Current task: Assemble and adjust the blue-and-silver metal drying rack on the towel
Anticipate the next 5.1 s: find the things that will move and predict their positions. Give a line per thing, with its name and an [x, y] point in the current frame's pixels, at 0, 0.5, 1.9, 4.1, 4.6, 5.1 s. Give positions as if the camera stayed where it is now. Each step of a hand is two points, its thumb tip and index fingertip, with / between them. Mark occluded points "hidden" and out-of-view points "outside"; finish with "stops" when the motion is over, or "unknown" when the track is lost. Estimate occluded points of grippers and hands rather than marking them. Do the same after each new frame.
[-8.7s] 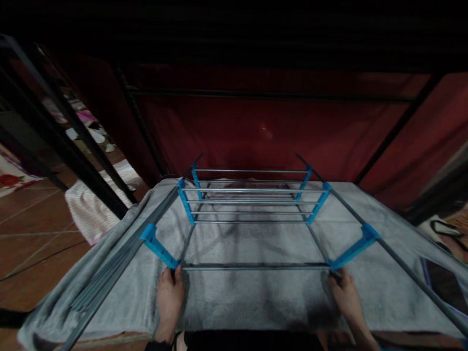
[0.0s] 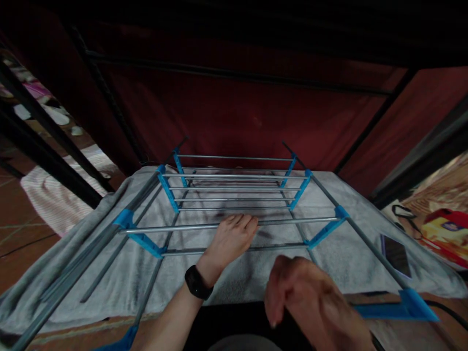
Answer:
silver metal rod: [230, 225] [233, 227] [237, 227] [223, 228] stops
left hand: [256, 228]/[256, 225] [250, 228]/[262, 220] [256, 230]/[262, 225] [130, 218]/[144, 216] unknown
right hand: [303, 275]/[285, 269] [339, 232]/[345, 223] [337, 228]/[340, 218] [139, 238]/[137, 228] [135, 236]/[138, 229] [136, 235]/[141, 224]

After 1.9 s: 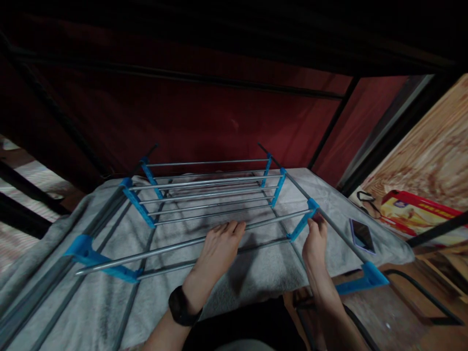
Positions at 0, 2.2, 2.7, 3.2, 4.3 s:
blue-and-silver drying rack: [216, 212] [211, 218] [208, 218] [205, 218] [206, 214]
silver metal rod: [217, 235] [202, 239] [200, 238] [200, 237] [207, 234]
left hand: [237, 235]/[244, 229] [85, 246]/[106, 241] unknown
right hand: [311, 221]/[313, 212] [100, 268]/[98, 256] [95, 266]/[99, 257] [96, 264]/[103, 251] [105, 261]/[122, 256]

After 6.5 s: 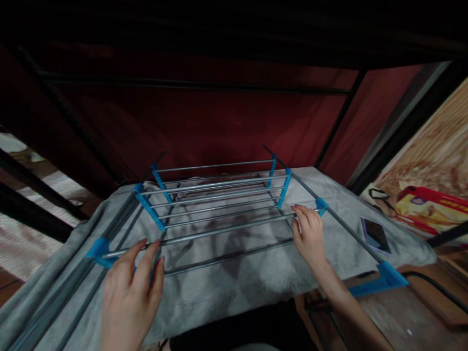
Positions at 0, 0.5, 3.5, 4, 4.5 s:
left hand: [166, 265]/[163, 241] [181, 249]/[183, 233] [192, 246]/[187, 241] [188, 245]/[188, 235] [176, 250]/[183, 230]
right hand: [296, 224]/[291, 211] [316, 220]/[320, 212] unknown

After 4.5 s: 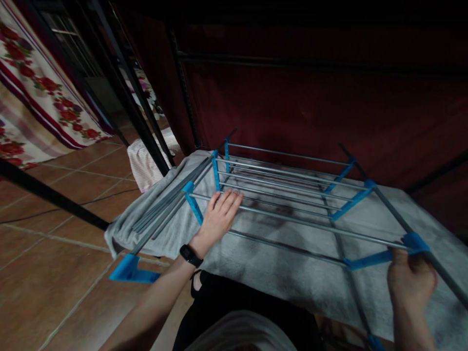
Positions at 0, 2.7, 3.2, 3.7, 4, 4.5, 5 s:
left hand: [232, 211]/[242, 197] [201, 180]/[197, 187] [204, 180]/[202, 184] unknown

